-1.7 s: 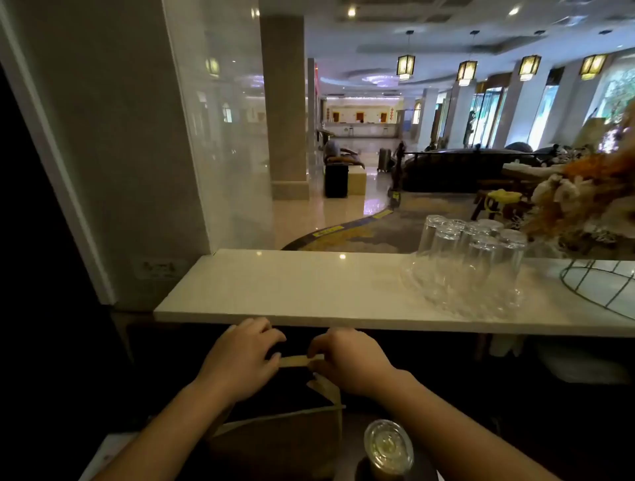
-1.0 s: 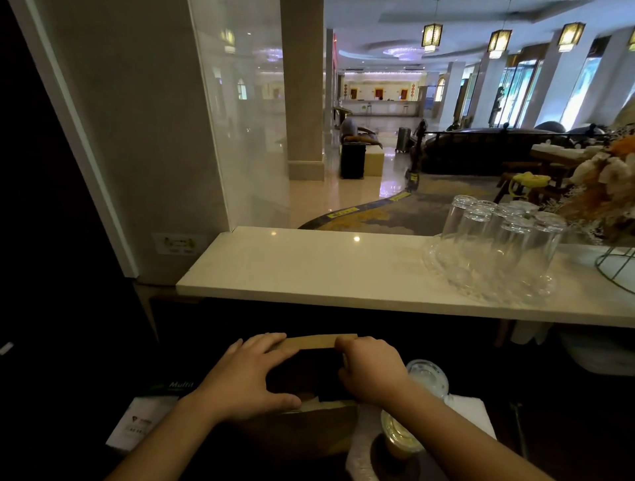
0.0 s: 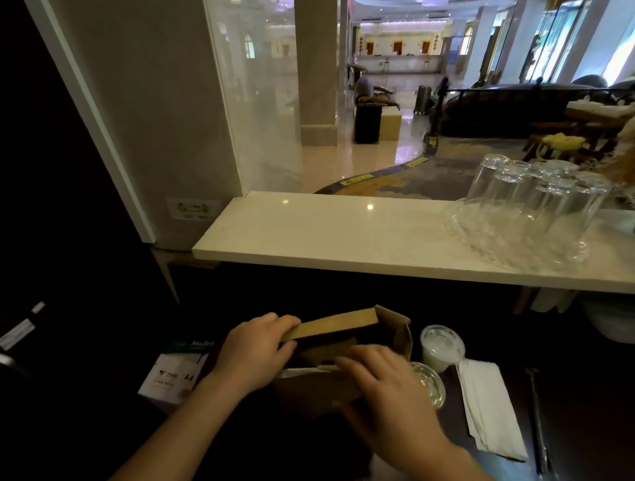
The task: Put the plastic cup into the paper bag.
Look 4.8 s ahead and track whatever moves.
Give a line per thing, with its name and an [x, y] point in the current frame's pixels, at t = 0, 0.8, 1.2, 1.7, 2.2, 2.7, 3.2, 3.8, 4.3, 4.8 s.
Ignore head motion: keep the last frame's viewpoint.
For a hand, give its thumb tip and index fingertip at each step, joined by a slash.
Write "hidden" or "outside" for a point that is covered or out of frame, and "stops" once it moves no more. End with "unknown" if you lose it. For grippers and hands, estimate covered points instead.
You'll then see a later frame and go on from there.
brown paper bag: [335, 362] [334, 362] [328, 368] [323, 365] [328, 360] [324, 362] [312, 367] [314, 367] [316, 369] [318, 376]
lidded plastic cup of orange drink: [428, 387] [428, 387] [428, 387] [414, 390] [408, 382] [375, 333] [320, 351] hidden hidden hidden
left hand: [298, 335]/[304, 313] [312, 368]/[301, 308] [298, 411]/[304, 318] [302, 407]/[305, 309] [313, 397]/[302, 307] [307, 400]/[300, 310] [294, 405]/[292, 307] [294, 405]/[291, 309] [297, 413]/[294, 311] [298, 419]/[294, 314]
right hand: [339, 398]/[335, 355] [329, 435]/[322, 432] [333, 424]/[327, 407] [415, 398]/[422, 363] [395, 397]/[408, 355] [364, 361]/[365, 289] [310, 376]/[307, 317] [283, 399]/[280, 354] [295, 405]/[290, 351] [289, 407]/[286, 348]

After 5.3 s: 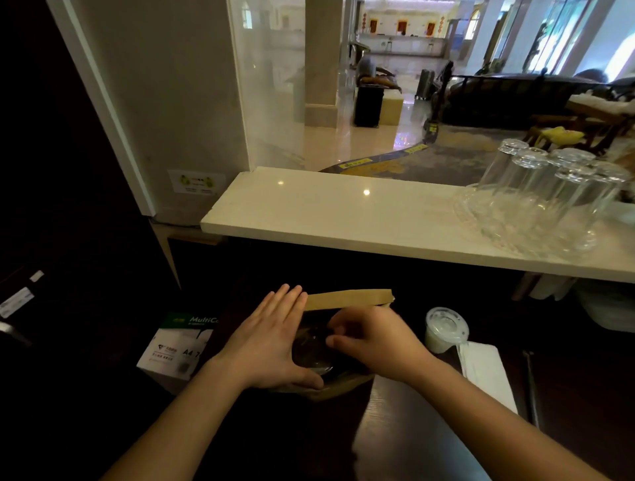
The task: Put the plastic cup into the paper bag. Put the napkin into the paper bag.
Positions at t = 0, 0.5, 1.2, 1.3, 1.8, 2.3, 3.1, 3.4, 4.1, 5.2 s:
brown paper bag: [332, 345] [342, 343] [345, 343] [345, 342] [340, 351] [352, 342] [356, 342] stops
lidded plastic cup of white drink: [444, 330] [440, 330] [433, 312] [433, 305] [361, 305] [363, 334] [349, 343] [348, 343] hidden [366, 343]
left hand: [324, 379]/[306, 285] [333, 383]/[305, 287] [335, 384]/[307, 286] [335, 381]/[308, 285] [337, 381]/[312, 284] [342, 380]/[318, 283] [347, 382]/[324, 285] [346, 381]/[324, 284] [346, 377]/[324, 283] [352, 373]/[318, 282]
right hand: [329, 338]/[331, 326] [426, 332]/[446, 296] [425, 329]/[438, 285] [424, 323]/[436, 275] [354, 333]/[354, 263] [358, 355]/[360, 310] [353, 357]/[350, 316] [359, 360]/[350, 314] [353, 348]/[347, 323] [490, 377]/[503, 367]

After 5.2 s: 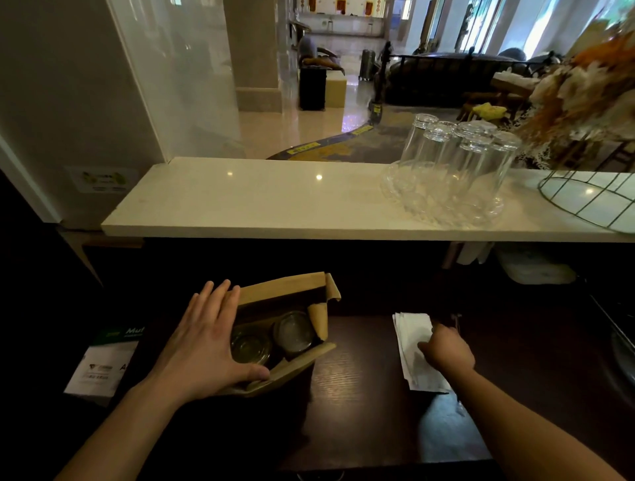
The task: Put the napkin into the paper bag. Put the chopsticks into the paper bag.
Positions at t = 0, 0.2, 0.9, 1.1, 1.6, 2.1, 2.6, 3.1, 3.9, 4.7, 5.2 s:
brown paper bag: [278, 335] [280, 334] [279, 334] [278, 334] [272, 333] [264, 339] [267, 337] [268, 336] [269, 337] [276, 334] [277, 335]
white paper napkins: [419, 351] [420, 350] [410, 337] [403, 315] [346, 248] [274, 321] [263, 345] [265, 346] [255, 347] [267, 344] [267, 344]
wrapped black chopsticks: [457, 332] [457, 332] [457, 332] [457, 332] [457, 332] [457, 332] [457, 332] [457, 332] [457, 332] [457, 332] [457, 358]
left hand: [272, 367]/[232, 277] [272, 366]/[234, 276] [270, 369]/[234, 276] [269, 369]/[236, 276] [261, 366]/[230, 275] [249, 371]/[223, 279] [253, 375]/[227, 282] [254, 373]/[228, 282] [258, 369]/[225, 278] [270, 362]/[232, 277] [272, 364]/[233, 278]
right hand: [421, 343]/[433, 333] [427, 353]/[439, 345] [425, 339]/[425, 338] [417, 320]/[418, 316] [373, 251]/[374, 248] [284, 294]/[272, 286] [264, 332]/[264, 320] [265, 333]/[261, 316] [263, 343]/[256, 326] [444, 339]/[451, 335] [459, 362]/[459, 359]

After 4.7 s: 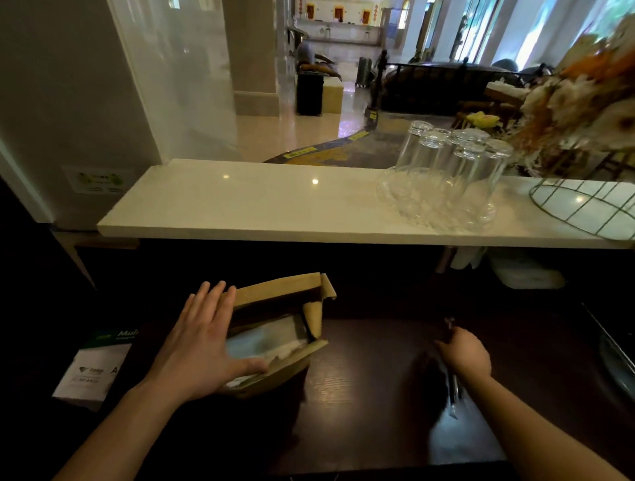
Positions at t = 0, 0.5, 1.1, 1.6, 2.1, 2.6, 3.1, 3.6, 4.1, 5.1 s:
brown paper bag: [272, 335] [273, 336] [274, 336] [272, 337] [266, 338] [259, 347] [264, 344] [260, 344] [260, 341] [257, 337]
wrapped black chopsticks: [451, 372] [454, 359] [437, 346] [406, 300] [346, 257] [246, 309] [248, 352] [245, 348] [241, 349] [256, 337]
left hand: [267, 363]/[229, 279] [269, 365]/[230, 279] [268, 365]/[231, 279] [266, 368]/[229, 280] [257, 368]/[221, 282] [250, 375]/[218, 288] [245, 380]/[213, 292] [245, 380]/[212, 294] [246, 373]/[211, 290] [241, 340]/[218, 286]
right hand: [438, 343]/[444, 339] [452, 365]/[452, 362] [430, 344]/[434, 342] [398, 310]/[396, 295] [350, 268]/[347, 258] [269, 306]/[262, 302] [287, 331]/[269, 326] [277, 341]/[261, 331] [272, 339]/[262, 331] [285, 316]/[275, 301]

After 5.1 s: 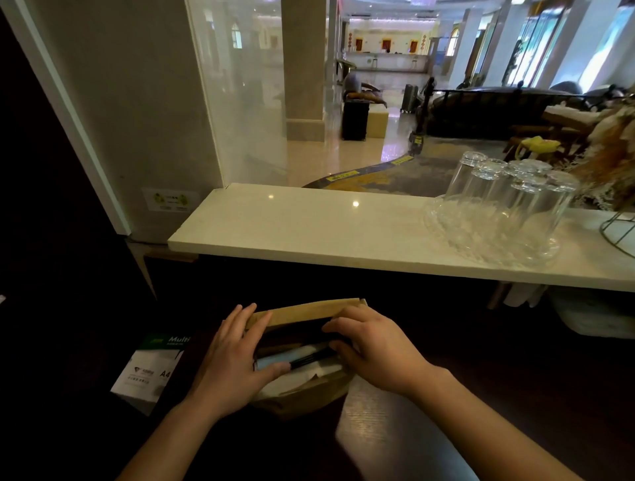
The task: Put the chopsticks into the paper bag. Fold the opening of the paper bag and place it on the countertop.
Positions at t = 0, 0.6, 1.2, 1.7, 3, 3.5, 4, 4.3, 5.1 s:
left hand: [287, 360]/[268, 304] [274, 407]/[243, 338] [267, 392]/[254, 349] [256, 376]/[253, 353] [255, 339]/[252, 328] [255, 339]/[252, 328] [266, 320]/[259, 312] [268, 318]/[261, 308] [315, 311]/[312, 302]
right hand: [331, 341]/[321, 324] [362, 373]/[369, 337] [355, 373]/[355, 337] [358, 352]/[346, 344] [320, 315]/[317, 293] [288, 309]/[285, 305] [289, 319]/[285, 304] [334, 325]/[332, 289] [350, 322]/[360, 293]

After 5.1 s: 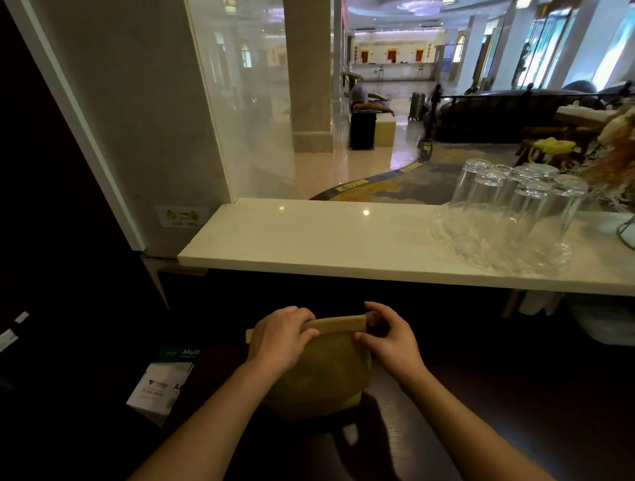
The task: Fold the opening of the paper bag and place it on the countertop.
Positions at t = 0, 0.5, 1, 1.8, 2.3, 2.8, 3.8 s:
left hand: [319, 323]/[317, 314] [322, 318]/[318, 316] [338, 319]/[340, 311] [304, 325]/[305, 321] [280, 330]/[286, 327] [270, 329]/[274, 325] [255, 325]/[258, 310]
right hand: [355, 334]/[364, 304] [355, 317]/[354, 313] [348, 325]/[347, 321] [318, 327]/[318, 323] [300, 326]/[301, 324] [344, 323]/[345, 319] [324, 321]/[322, 314]

